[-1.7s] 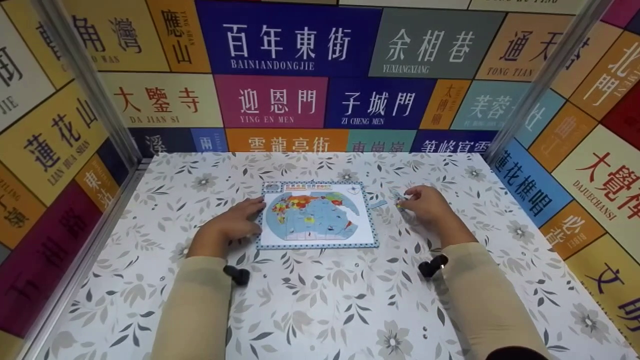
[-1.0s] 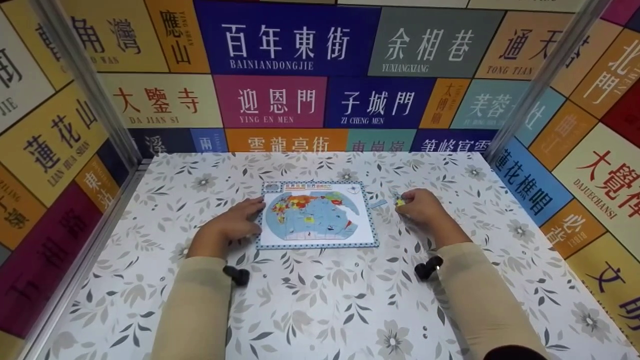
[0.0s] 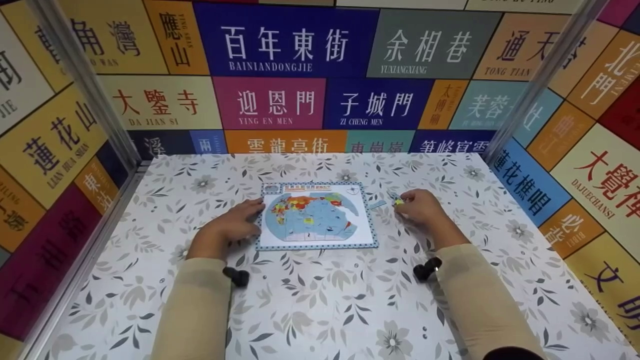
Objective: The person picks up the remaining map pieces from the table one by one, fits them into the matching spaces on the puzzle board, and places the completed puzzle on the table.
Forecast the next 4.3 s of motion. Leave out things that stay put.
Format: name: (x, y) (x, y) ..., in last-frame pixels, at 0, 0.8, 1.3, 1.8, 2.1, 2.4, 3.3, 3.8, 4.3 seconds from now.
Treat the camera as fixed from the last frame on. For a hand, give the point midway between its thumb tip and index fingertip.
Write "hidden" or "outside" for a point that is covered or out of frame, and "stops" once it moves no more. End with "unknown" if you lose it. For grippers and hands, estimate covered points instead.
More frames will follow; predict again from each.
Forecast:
yellow-green and blue map piece: (399, 202) (381, 200) (364, 202) (355, 202) (353, 207) (353, 212) stops
right hand: (404, 198) (386, 196) (370, 198) (360, 198) (358, 203) (358, 207) (356, 212) stops

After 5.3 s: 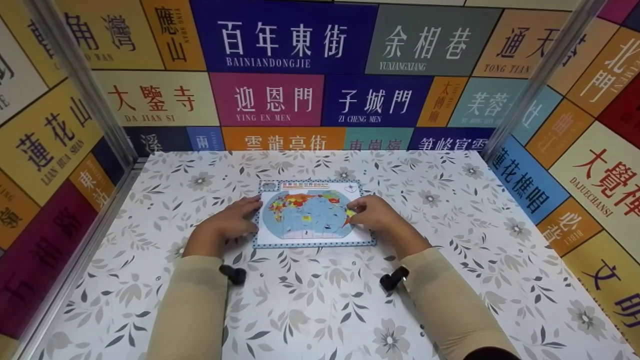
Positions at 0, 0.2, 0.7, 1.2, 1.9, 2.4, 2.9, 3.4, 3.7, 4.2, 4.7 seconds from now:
right hand: (354, 210) (353, 211) (354, 211) (353, 210) (352, 210) (353, 209) (349, 205) (349, 206) (351, 202) (368, 194) (384, 192)

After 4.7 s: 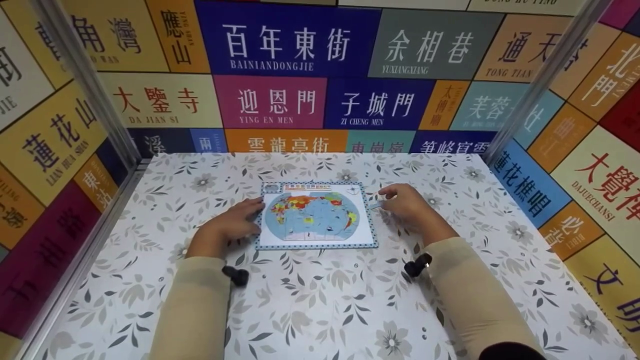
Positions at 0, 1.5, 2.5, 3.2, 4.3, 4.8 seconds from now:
thin light blue map piece: (376, 205) (377, 206) (374, 201) (359, 193) (306, 193) (295, 192)
right hand: (386, 195) (386, 200) (387, 198) (371, 192) (317, 190) (308, 188)

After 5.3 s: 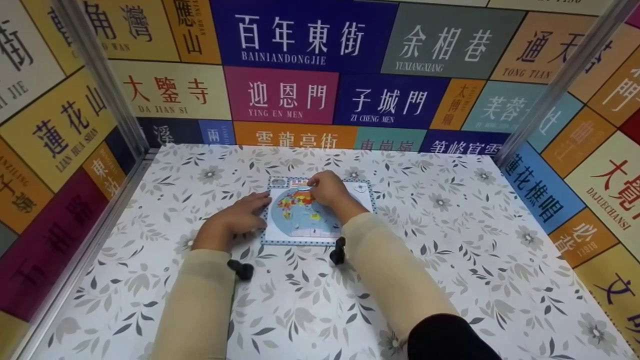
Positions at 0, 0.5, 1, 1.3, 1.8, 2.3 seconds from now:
right hand: (316, 184) (315, 187) (316, 184) (325, 179) (340, 178) (358, 176)

